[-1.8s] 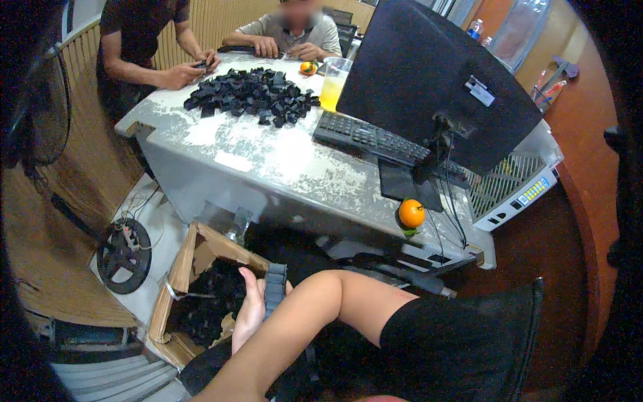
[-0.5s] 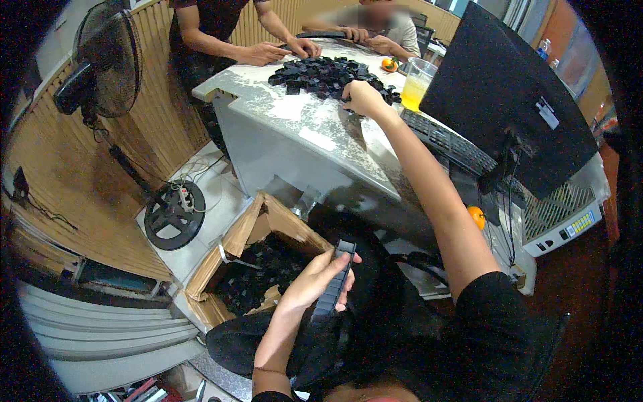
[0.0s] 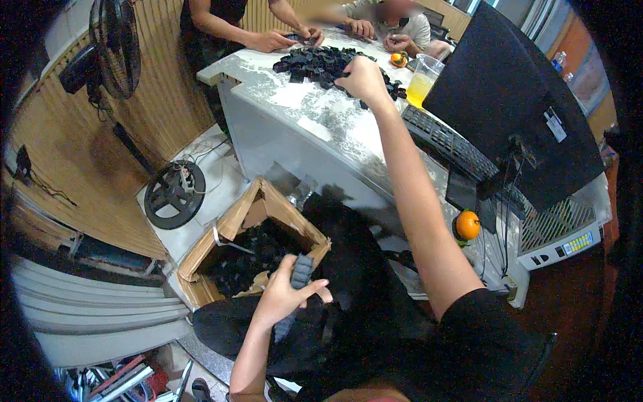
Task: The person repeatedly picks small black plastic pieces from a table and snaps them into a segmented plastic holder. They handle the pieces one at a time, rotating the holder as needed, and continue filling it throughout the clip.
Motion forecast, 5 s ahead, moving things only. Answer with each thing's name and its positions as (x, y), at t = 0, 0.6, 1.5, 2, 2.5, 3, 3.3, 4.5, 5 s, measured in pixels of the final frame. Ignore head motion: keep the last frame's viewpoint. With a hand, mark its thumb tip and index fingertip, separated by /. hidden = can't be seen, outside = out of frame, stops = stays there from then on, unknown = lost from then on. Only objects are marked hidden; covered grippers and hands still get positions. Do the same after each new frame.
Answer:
segmented dark plastic holder strip: (289, 304) (276, 333) (280, 338) (288, 335) (272, 341) stops
small black plastic piece: hidden (296, 287) (294, 322) hidden hidden hidden hidden hidden hidden
small black plastic piece: hidden hidden hidden hidden hidden (299, 173) (277, 322) hidden hidden
left hand: (322, 279)/(307, 269) (287, 316)/(267, 308) (296, 332)/(274, 323) (302, 328)/(282, 315) (287, 326)/(267, 320) (284, 326)/(264, 319) (285, 328)/(256, 320) (281, 330)/(259, 323) (281, 327)/(261, 322)
right hand: (336, 83)/(348, 74) (296, 299)/(281, 282) (299, 327)/(287, 316) (309, 299)/(294, 285) (362, 95)/(372, 88) (312, 188)/(304, 151) (283, 336)/(262, 315) (356, 81)/(359, 76) (358, 78)/(357, 75)

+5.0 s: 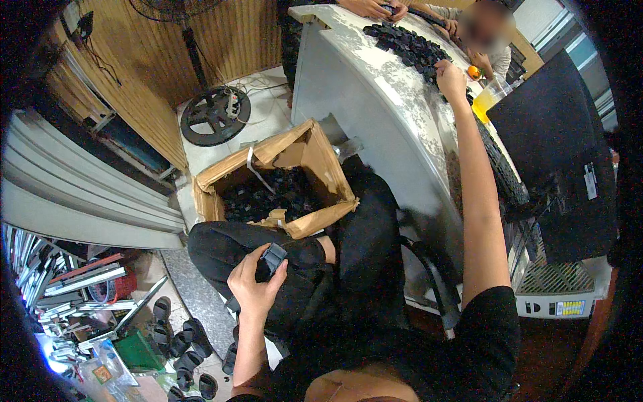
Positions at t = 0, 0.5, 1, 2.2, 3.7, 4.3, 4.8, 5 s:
segmented dark plastic holder strip: (263, 269) (265, 269) (264, 270) (266, 270) (248, 296) stops
small black plastic piece: hidden hidden (426, 47) (291, 248) hidden hidden hidden hidden
small black plastic piece: hidden hidden hidden hidden hidden hidden (306, 194) (295, 219)
left hand: (283, 261)/(266, 246) (285, 260)/(266, 246) (283, 261)/(265, 246) (293, 266)/(267, 252) (304, 262)/(283, 249) (302, 255)/(283, 239) (301, 257)/(278, 244) (295, 253)/(274, 235)
right hand: (435, 70)/(435, 68) (430, 73)/(433, 72) (427, 52)/(425, 35) (296, 251)/(282, 237) (419, 51)/(422, 50) (391, 36)/(374, 22) (311, 192)/(300, 181) (302, 219)/(290, 208)

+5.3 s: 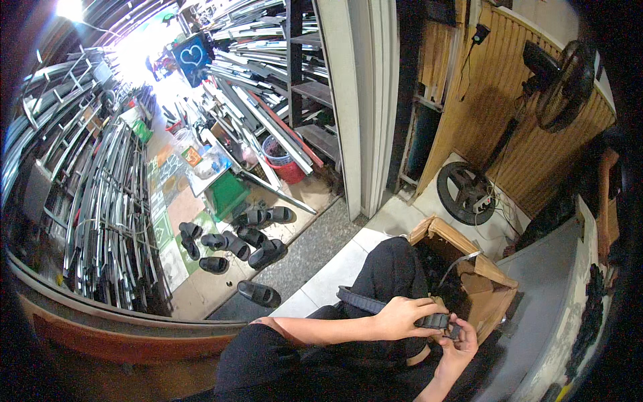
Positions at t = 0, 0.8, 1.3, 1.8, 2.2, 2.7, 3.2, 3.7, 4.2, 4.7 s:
segmented dark plastic holder strip: (377, 308) (379, 311) (379, 313) (380, 317) (409, 321) (379, 307) (378, 307) (376, 305) (410, 313) (377, 306)
small black plastic piece: (454, 331) (447, 332) (444, 341) hidden hidden hidden hidden hidden hidden hidden
small black plastic piece: hidden hidden hidden hidden hidden hidden hidden (475, 314) (467, 313) (446, 319)
left hand: (434, 333)/(442, 310) (429, 337)/(440, 314) (425, 346)/(441, 325) (420, 353)/(434, 332) (422, 335)/(429, 318) (431, 333)/(436, 314) (434, 332)/(439, 311) (428, 331)/(433, 311) (427, 326)/(432, 308) (429, 336)/(436, 307)
right hand: (441, 334)/(458, 317) (436, 334)/(451, 321) (432, 347)/(448, 332) (449, 353)/(468, 329) unknown

